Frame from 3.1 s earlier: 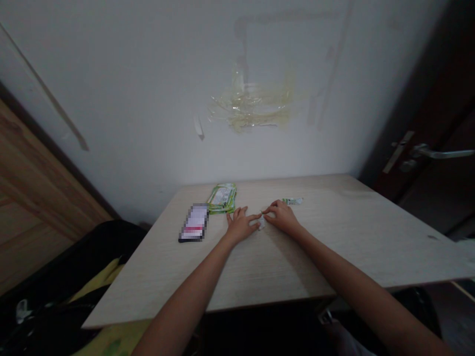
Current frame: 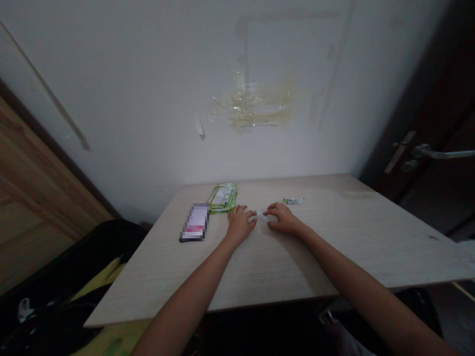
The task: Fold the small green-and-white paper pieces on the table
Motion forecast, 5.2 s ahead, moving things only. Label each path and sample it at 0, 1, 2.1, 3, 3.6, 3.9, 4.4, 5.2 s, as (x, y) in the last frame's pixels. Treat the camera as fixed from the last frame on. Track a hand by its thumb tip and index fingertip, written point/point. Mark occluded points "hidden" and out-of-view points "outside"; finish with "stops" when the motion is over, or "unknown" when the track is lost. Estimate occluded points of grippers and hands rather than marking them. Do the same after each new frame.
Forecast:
folded green-and-white paper piece: (262, 217) (262, 219) (256, 213) (257, 213) (255, 208) stops
folded green-and-white paper strip: (293, 201) (291, 201) (276, 210) (274, 209) (267, 212) (265, 212) stops
right hand: (269, 224)/(264, 215) (289, 206)/(287, 201) (275, 208)/(274, 205) (272, 212)/(274, 198) (267, 214)/(268, 203) stops

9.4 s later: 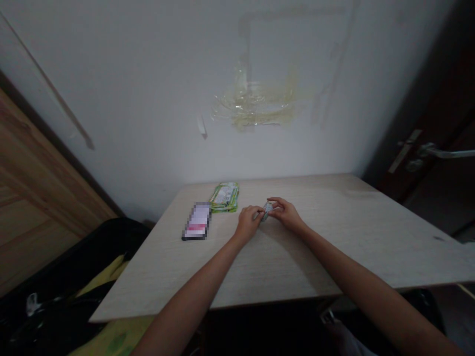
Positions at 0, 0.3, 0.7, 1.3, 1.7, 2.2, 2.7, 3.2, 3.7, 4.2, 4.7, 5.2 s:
right hand: (269, 213)/(268, 201) (273, 209)/(271, 196) (271, 211)/(272, 206) (271, 219)/(269, 211) (271, 218)/(269, 213) (271, 219)/(268, 210) (269, 219)/(266, 214) (270, 218)/(269, 212) (269, 219)/(269, 214) (269, 220)/(268, 214) (271, 219)/(272, 213) (271, 222)/(273, 218)

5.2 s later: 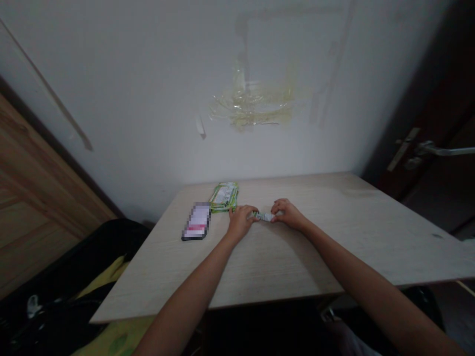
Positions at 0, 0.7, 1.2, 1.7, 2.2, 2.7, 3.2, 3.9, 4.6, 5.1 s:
folded green-and-white paper piece: (264, 217) (263, 217) (264, 217) (265, 214) (279, 207) hidden hidden (299, 201) stops
folded green-and-white paper strip: (264, 217) (263, 218) (264, 218) (265, 215) (279, 207) hidden hidden (299, 201) stops
green-and-white paper sheet: (226, 194) (226, 194) (226, 194) (226, 194) (226, 194) (226, 194) (226, 194) (224, 195) (227, 199) (232, 201)
left hand: (256, 217)/(258, 213) (257, 218)/(258, 217) (256, 216)/(258, 218) (256, 215)/(259, 208) (259, 218)/(261, 215) (259, 219)/(261, 218) (258, 218)/(260, 217) (244, 211)/(243, 204) (240, 210)/(236, 206) (238, 208)/(238, 209)
right hand: (271, 222)/(272, 217) (271, 217)/(272, 217) (270, 216)/(270, 217) (268, 216)/(265, 212) (281, 208)/(278, 207) (278, 208)/(274, 208) (294, 201)/(289, 200) (267, 216)/(262, 215) stops

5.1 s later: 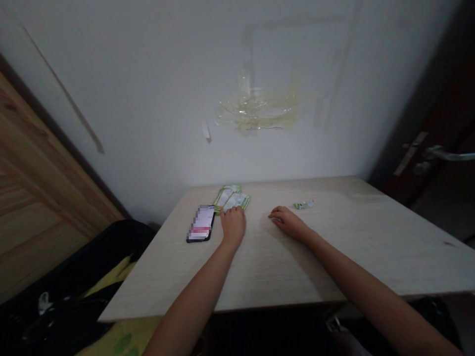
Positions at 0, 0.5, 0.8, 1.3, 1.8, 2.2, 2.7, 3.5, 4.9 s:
green-and-white paper sheet: (237, 204) (250, 210) (256, 211) (262, 213) (266, 214) (267, 217) (267, 217) (266, 217) (267, 213)
left hand: (242, 211)/(242, 212) (258, 214)/(258, 216) (264, 216)/(263, 220) (267, 220)/(267, 224) (265, 225)/(265, 221) (265, 232)/(265, 222) (265, 231)/(265, 222) (265, 230)/(263, 224) (259, 217)/(256, 199)
right hand: (273, 220)/(268, 219) (274, 219)/(269, 219) (274, 218)/(269, 218) (273, 220)/(268, 218) (274, 220)/(272, 216) (275, 223)/(270, 216) (275, 223)/(269, 216) (273, 228)/(268, 219) (276, 216)/(275, 201)

